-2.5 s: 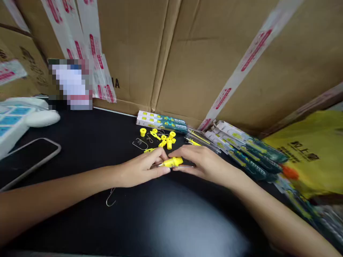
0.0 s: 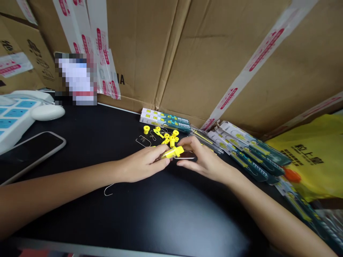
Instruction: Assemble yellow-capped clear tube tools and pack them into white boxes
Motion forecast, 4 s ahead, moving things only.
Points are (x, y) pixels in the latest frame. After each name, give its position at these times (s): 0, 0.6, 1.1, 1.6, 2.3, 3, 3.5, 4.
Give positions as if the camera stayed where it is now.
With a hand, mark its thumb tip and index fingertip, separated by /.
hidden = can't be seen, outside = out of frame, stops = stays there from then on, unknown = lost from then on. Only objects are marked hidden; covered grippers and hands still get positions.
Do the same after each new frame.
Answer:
clear tube spring scale with yellow caps: (162, 157) (164, 154) (154, 166) (159, 162) (186, 143) (196, 140) (189, 141) (202, 135)
left hand: (172, 160)/(164, 164) (172, 156)/(165, 161) (168, 150)/(170, 162) (176, 160)/(168, 159) (177, 171)/(181, 158) (174, 173)/(180, 150) (171, 176)/(177, 150) (174, 180)/(176, 159)
right hand: (177, 166)/(178, 148) (175, 157)/(175, 155) (177, 154)/(173, 153) (181, 150)/(168, 136) (204, 119)/(196, 126) (218, 114)/(208, 121) (210, 114)/(200, 121) (231, 101)/(218, 112)

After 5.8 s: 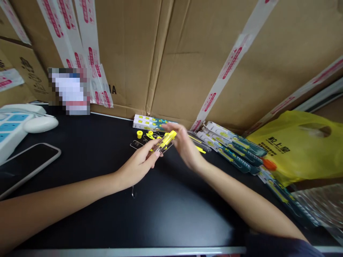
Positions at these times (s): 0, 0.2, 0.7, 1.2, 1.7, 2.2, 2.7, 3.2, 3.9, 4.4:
clear tube spring scale with yellow caps: (159, 146) (157, 144) (152, 141) (147, 144) (146, 144) (149, 150) (150, 152) (149, 160) (147, 170) (152, 156)
long white and teal box: hidden hidden (214, 133) (182, 160) (177, 160) (177, 162) (186, 157) (202, 157) (192, 168) (192, 162)
left hand: (159, 151)/(163, 140) (158, 148)/(162, 140) (164, 151)/(159, 141) (150, 152)/(147, 152) (153, 156)/(150, 153) (158, 163)/(149, 159) (158, 163)/(153, 159) (150, 165)/(150, 162) (146, 170)/(148, 168) (151, 162)/(156, 141)
right hand: (184, 127)/(170, 124) (200, 125)/(206, 114) (196, 138)/(196, 128) (163, 169)/(159, 153) (162, 169)/(159, 153) (160, 170)/(158, 151) (165, 162)/(164, 152) (169, 166)/(167, 154) (156, 179)/(155, 165) (164, 164)/(158, 154)

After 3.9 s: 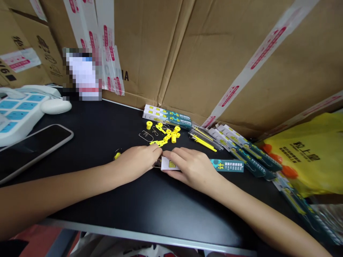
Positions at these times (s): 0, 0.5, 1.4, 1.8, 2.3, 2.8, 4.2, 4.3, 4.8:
clear tube spring scale with yellow caps: (154, 161) (161, 147) (169, 146) (170, 146) (165, 155) (170, 148) hidden hidden hidden
long white and teal box: (203, 164) (203, 158) (197, 157) (199, 157) (203, 167) (197, 158) (191, 159) (189, 160) (188, 162)
left hand: (153, 161)/(155, 159) (159, 154)/(166, 133) (166, 147)/(164, 140) (166, 151)/(165, 144) (164, 159)/(164, 156) (166, 151)/(164, 151) (164, 157)/(168, 160) (165, 158)/(165, 157) (160, 160)/(166, 146)
right hand: (164, 171)/(163, 157) (172, 157)/(167, 146) (176, 161)/(173, 142) (176, 162)/(177, 144) (168, 166)/(171, 156) (170, 162)/(173, 149) (166, 166)/(166, 149) (166, 166)/(165, 143) (166, 166)/(163, 132)

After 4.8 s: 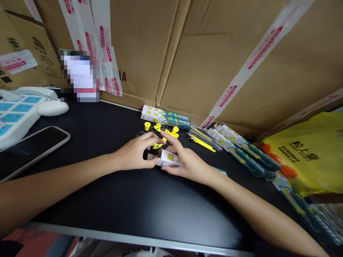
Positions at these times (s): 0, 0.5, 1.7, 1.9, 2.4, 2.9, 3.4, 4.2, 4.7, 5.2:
long white and teal box: (186, 163) (188, 160) (187, 162) (187, 162) (189, 165) (192, 165) (191, 164) (168, 146) (162, 142) (154, 145)
left hand: (158, 161)/(164, 147) (161, 156)/(162, 155) (161, 155)/(161, 149) (160, 156)/(160, 149) (161, 155)/(161, 149) (162, 160)/(165, 152) (163, 162)/(167, 153) (149, 122)/(145, 121) (139, 116)/(135, 117) (141, 115)/(137, 112)
right hand: (164, 167)/(161, 133) (166, 164)/(163, 130) (165, 166)/(159, 135) (165, 167)/(159, 136) (165, 169)/(156, 139) (164, 166)/(158, 137) (163, 166)/(160, 134) (166, 152)/(163, 141) (183, 175)/(170, 138) (166, 186)/(174, 172)

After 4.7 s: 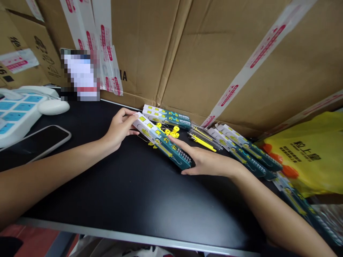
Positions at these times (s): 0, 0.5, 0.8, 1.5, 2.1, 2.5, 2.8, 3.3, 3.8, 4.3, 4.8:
long white and teal box: (163, 141) (154, 144) (149, 143) (148, 128) (169, 110) stops
yellow rod with spring: (204, 143) (204, 143) (204, 143) (204, 143) (204, 143) (204, 143) (204, 143) (204, 143) (204, 141) (171, 154) (144, 133)
left hand: (140, 116)/(136, 117) (141, 115)/(138, 112) (140, 114)/(137, 109) (128, 99)/(126, 98) (135, 106)/(139, 103) (145, 104)/(146, 99) (148, 105)/(146, 98) (155, 138)/(156, 139) (151, 132)/(151, 133) (174, 156)/(167, 160) (148, 135)/(148, 136)
right hand: (184, 175)/(170, 137) (166, 186)/(175, 172) (162, 181)/(165, 177) (166, 161)/(171, 151) (194, 119)/(197, 111) (186, 113)/(190, 112) (186, 116)/(194, 111) (200, 135)/(200, 138) (194, 142)/(197, 141) (156, 178)/(151, 178) (165, 128)/(164, 130)

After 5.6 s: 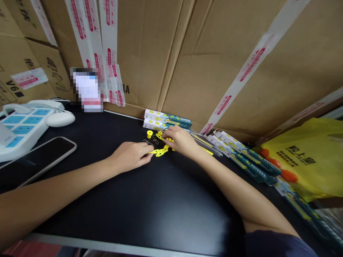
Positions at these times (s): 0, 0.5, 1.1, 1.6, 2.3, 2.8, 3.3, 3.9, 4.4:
yellow rod with spring: (147, 152) (146, 148) (149, 150) (150, 152) (153, 153) (156, 162) (156, 161) (157, 161) (154, 167)
yellow plastic cap: hidden hidden hidden (171, 141) (167, 140) (167, 159) (168, 158) (169, 159) (164, 166)
left hand: (151, 154)/(147, 156) (150, 149)/(148, 152) (149, 152)/(153, 151) (151, 153)/(155, 152) (154, 154)/(160, 150) (160, 164)/(158, 166) (161, 162)/(159, 167) (159, 165)/(158, 166) (158, 165)/(162, 160)
right hand: (165, 140)/(164, 140) (172, 147)/(166, 145) (168, 142)/(170, 140) (170, 142)/(168, 139) (165, 141)/(169, 140) (167, 160)/(175, 161) (167, 162)/(174, 165) (166, 162)/(170, 158) (165, 163)/(167, 163)

